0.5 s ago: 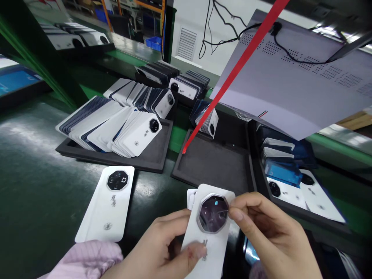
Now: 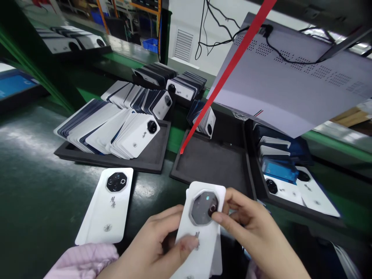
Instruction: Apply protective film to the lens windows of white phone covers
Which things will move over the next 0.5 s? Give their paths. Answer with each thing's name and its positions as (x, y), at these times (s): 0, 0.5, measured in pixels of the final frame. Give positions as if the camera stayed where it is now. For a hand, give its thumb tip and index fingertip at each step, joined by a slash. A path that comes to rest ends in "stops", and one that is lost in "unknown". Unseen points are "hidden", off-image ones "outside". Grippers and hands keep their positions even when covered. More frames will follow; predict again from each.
white phone cover: (198, 235) (208, 229)
left hand: (196, 233)/(205, 234) (107, 204)/(102, 211)

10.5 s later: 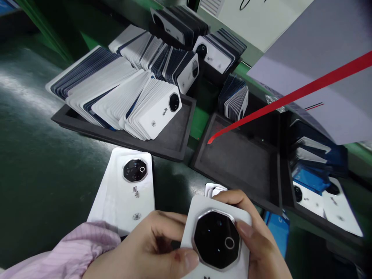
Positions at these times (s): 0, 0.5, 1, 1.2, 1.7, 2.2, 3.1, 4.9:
white phone cover: (214, 260) (216, 261) (215, 260) (203, 247) (195, 232) (203, 241) (199, 237) (268, 228)
clear lens film: hidden hidden hidden hidden hidden (208, 208) (205, 203) (280, 177)
left hand: (219, 258)/(210, 265) outside (207, 268)/outside (202, 227)/(194, 251) (197, 217)/(186, 231) (200, 227)/(214, 226) (197, 228)/(203, 240) (291, 223)/(269, 184)

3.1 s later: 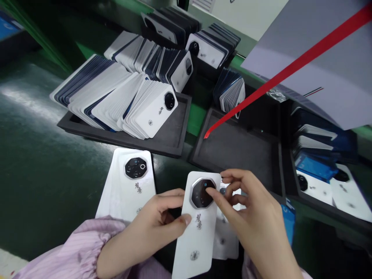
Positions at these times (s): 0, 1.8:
white phone cover: (198, 225) (247, 202)
clear lens film: (203, 193) (257, 156)
left hand: (196, 217)/(202, 227) (264, 194)/(250, 165)
right hand: (210, 189)/(217, 182) (253, 187)/(276, 155)

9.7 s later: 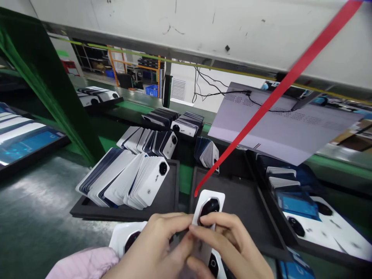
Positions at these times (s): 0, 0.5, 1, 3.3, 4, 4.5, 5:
white phone cover: (203, 232) (210, 242) (212, 243) hidden hidden hidden hidden
small stack of white phone covers: (218, 267) (218, 267) (218, 267) outside outside outside outside
left hand: (196, 231)/(206, 253) (203, 232)/(214, 244) (205, 237)/(227, 239) unknown

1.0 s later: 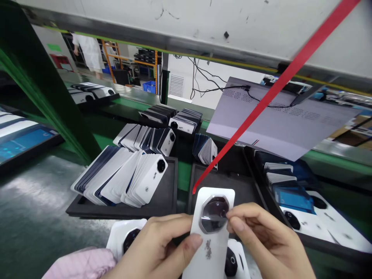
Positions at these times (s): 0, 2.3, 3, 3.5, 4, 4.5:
small stack of white phone covers: (237, 263) outside outside outside outside (216, 268)
right hand: (228, 215)/(224, 222) outside/(224, 275) outside outside/(216, 266) outside/(170, 274) (196, 269)/(195, 255)

